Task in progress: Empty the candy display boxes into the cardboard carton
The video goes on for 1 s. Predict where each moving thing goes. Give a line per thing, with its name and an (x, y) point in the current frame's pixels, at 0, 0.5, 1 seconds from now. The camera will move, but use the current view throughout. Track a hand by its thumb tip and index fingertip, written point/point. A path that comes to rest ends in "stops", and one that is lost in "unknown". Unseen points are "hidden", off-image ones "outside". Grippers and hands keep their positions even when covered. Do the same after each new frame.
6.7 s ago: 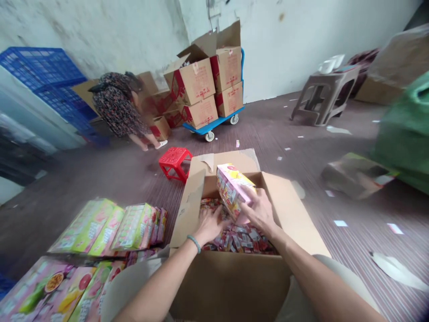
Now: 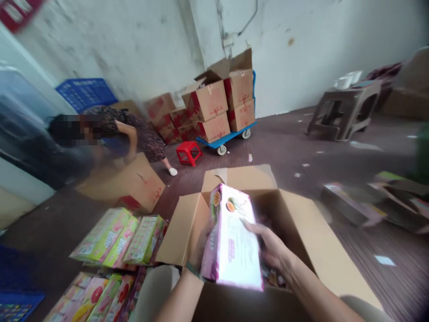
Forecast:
purple passion fruit candy box: (232, 237) (234, 225) (242, 224)
left hand: (218, 217)/(237, 216) (208, 207)/(229, 202) (227, 202)/(236, 206)

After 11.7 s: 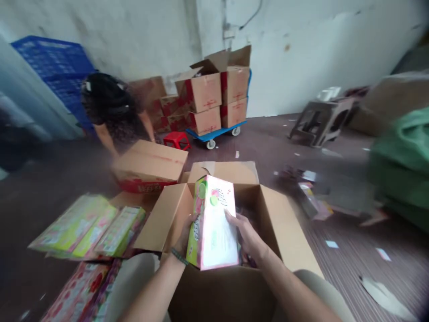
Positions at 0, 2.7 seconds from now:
green and pink guava candy box: (213, 223) (235, 196)
left hand: (199, 215)/(213, 216) (187, 190)/(199, 191)
right hand: (222, 213)/(217, 214) (244, 199)/(248, 178)

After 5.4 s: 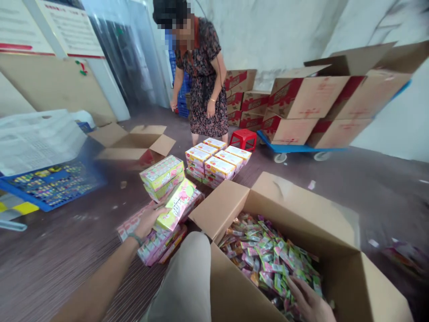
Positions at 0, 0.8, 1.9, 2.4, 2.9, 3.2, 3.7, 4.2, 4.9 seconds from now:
green and pink guava candy box: (177, 204) (339, 285) (329, 289) (381, 300) (338, 271) (332, 239) (368, 268) (402, 273) (365, 270)
left hand: (172, 208)/(170, 203) (302, 269)/(297, 237) (277, 243)/(273, 245) (303, 219)/(308, 231) (270, 213)/(268, 216) (278, 207)/(278, 204) (274, 207)/(272, 212) (303, 212)/(288, 194) (277, 208)/(278, 207)
right hand: (286, 279)/(283, 278) (329, 280)/(344, 260) (349, 271)/(351, 296) (411, 263)/(383, 276) outside (362, 262)/(348, 248) (401, 271)/(392, 245) (399, 264)/(387, 238) (371, 259)/(351, 234)

